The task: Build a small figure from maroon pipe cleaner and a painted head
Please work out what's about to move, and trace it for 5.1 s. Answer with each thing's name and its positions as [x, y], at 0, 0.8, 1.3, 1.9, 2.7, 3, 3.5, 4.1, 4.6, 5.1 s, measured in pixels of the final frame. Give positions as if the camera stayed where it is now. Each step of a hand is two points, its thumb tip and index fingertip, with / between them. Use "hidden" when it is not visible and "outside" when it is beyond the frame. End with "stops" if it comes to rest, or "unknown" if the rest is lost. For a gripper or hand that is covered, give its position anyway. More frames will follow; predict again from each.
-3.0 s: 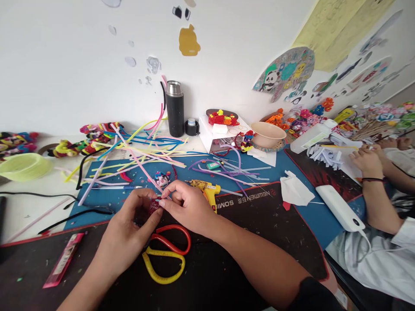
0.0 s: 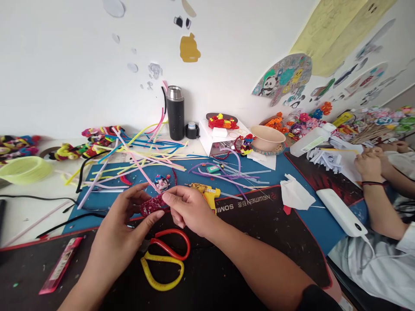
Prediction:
maroon pipe cleaner piece: [154, 206] [153, 201] [158, 205] [159, 205] [162, 212] [163, 209] [156, 205] [155, 202] [156, 202] [157, 200]
left hand: [160, 208]/[147, 185] [155, 199]/[151, 200] [161, 205]/[156, 205] [161, 205]/[156, 205] [161, 206]/[161, 209] [161, 203]/[159, 206] [156, 199]/[154, 203] [153, 199]/[150, 201] [156, 199]/[151, 201] [159, 204]/[154, 195]
right hand: [158, 194]/[162, 200] [159, 192]/[163, 198] [162, 190]/[170, 201] [167, 184]/[167, 204] [166, 191]/[167, 219] [166, 186]/[165, 217] [160, 191]/[162, 215] [154, 200]/[163, 214] [156, 198]/[163, 213] [160, 192]/[169, 208]

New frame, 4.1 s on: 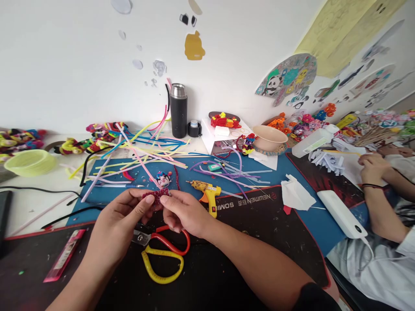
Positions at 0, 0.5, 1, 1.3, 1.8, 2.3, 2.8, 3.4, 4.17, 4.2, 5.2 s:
maroon pipe cleaner piece: [156, 198] [157, 197] [159, 195] [156, 196] [152, 202] [156, 196] [142, 195] [154, 205] [157, 208] [157, 207] [160, 207]
left hand: [155, 194]/[151, 197] [157, 195]/[153, 197] [160, 199]/[156, 190] [159, 198]/[153, 195] [152, 203]/[146, 203] [159, 202]/[157, 188] [139, 189]/[144, 194] [157, 200]/[159, 202] [164, 206]/[161, 204] [165, 206]/[161, 204] [165, 206]/[167, 204]
right hand: [155, 195]/[164, 209] [157, 193]/[164, 208] [161, 187]/[170, 204] [160, 190]/[165, 208] [156, 196]/[164, 211] [159, 190]/[166, 204] [148, 204]/[154, 209] [145, 224]/[149, 190] [151, 221]/[147, 194] [151, 221]/[147, 195] [152, 227]/[150, 196]

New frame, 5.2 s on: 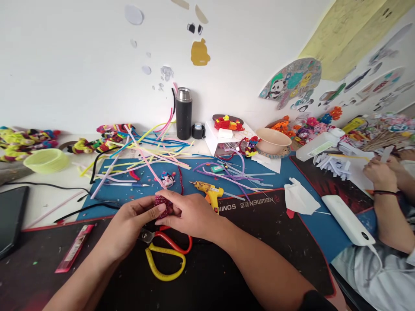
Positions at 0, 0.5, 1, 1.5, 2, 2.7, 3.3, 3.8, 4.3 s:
maroon pipe cleaner piece: [164, 206] [166, 202] [155, 195] [157, 196] [159, 197] [161, 194] [158, 202] stops
left hand: [169, 205]/[171, 203] [168, 200]/[172, 198] [158, 197]/[153, 191] [163, 200]/[161, 188] [165, 200]/[160, 190] [166, 198]/[159, 180] [158, 196]/[158, 190] [165, 208]/[163, 193] [167, 209]/[164, 193]
right hand: [156, 225]/[154, 195] [156, 219]/[159, 191] [159, 200]/[160, 181] [163, 195]/[164, 192] [162, 202]/[159, 194] [162, 199]/[162, 189] [158, 198]/[164, 203] [166, 192]/[178, 208] [165, 194]/[169, 204]

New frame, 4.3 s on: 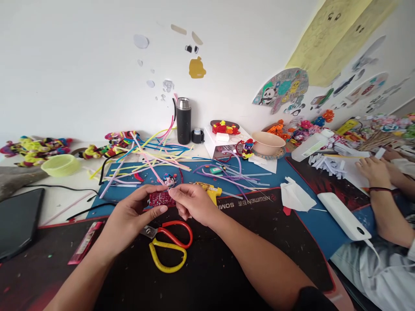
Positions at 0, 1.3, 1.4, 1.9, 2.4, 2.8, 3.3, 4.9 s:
maroon pipe cleaner piece: [162, 199] [162, 198] [164, 197] [164, 197] [164, 196] [167, 190] stops
left hand: [169, 204]/[167, 191] [172, 203]/[166, 191] [171, 205]/[164, 185] [167, 200]/[164, 194] [158, 192]/[160, 194] [153, 187]/[156, 183] [153, 186]/[148, 196] [156, 192]/[148, 191]
right hand: [167, 189]/[171, 201] [167, 188]/[173, 199] [168, 187]/[174, 198] [167, 187]/[175, 198] [170, 186]/[179, 198] [173, 181]/[180, 194] [174, 181]/[179, 193] [171, 184]/[177, 194]

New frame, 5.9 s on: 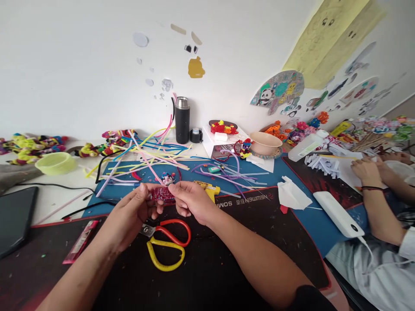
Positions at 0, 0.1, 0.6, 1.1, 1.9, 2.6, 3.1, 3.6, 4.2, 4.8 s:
maroon pipe cleaner piece: [163, 194] [165, 196] [180, 203] [179, 205] [180, 208] [167, 195] [164, 186] [164, 188] [163, 185] [162, 188]
left hand: [158, 185]/[161, 192] [161, 189]/[162, 191] [183, 201]/[183, 198] [188, 205]/[182, 194] [188, 209]/[183, 195] [176, 197]/[171, 190] [166, 189]/[156, 171] [157, 186]/[157, 182] [161, 186]/[157, 179] [163, 188]/[162, 180]
right hand: [166, 184]/[175, 195] [166, 184]/[175, 195] [181, 169]/[171, 189] [178, 173]/[171, 190] [177, 175]/[173, 191] [183, 168]/[169, 189] [172, 178]/[178, 193] [168, 185]/[174, 195] [165, 185]/[174, 194] [163, 187]/[172, 194]

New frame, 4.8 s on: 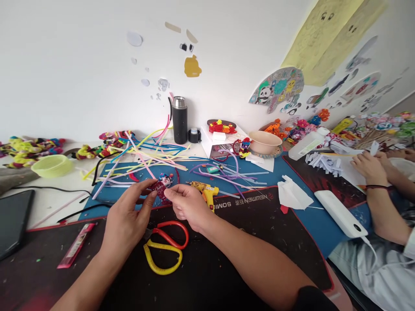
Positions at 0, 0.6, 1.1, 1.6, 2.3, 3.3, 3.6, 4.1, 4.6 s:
maroon pipe cleaner piece: [158, 190] [154, 188] [157, 196] [156, 199] [155, 203] stops
left hand: [158, 190]/[159, 182] [158, 188]/[154, 179] [158, 191]/[159, 184] [157, 190]/[159, 184] [158, 191]/[161, 189] [161, 190]/[163, 191] [159, 192]/[162, 190] [162, 193]/[163, 192] [162, 193]/[164, 193]
right hand: [158, 189]/[168, 195] [154, 193]/[161, 197] [164, 190]/[164, 187] [163, 194]/[161, 191] [160, 199]/[160, 195] [162, 199]/[161, 198] [160, 200]/[161, 198] [161, 200]/[162, 200] [163, 199]/[164, 202]

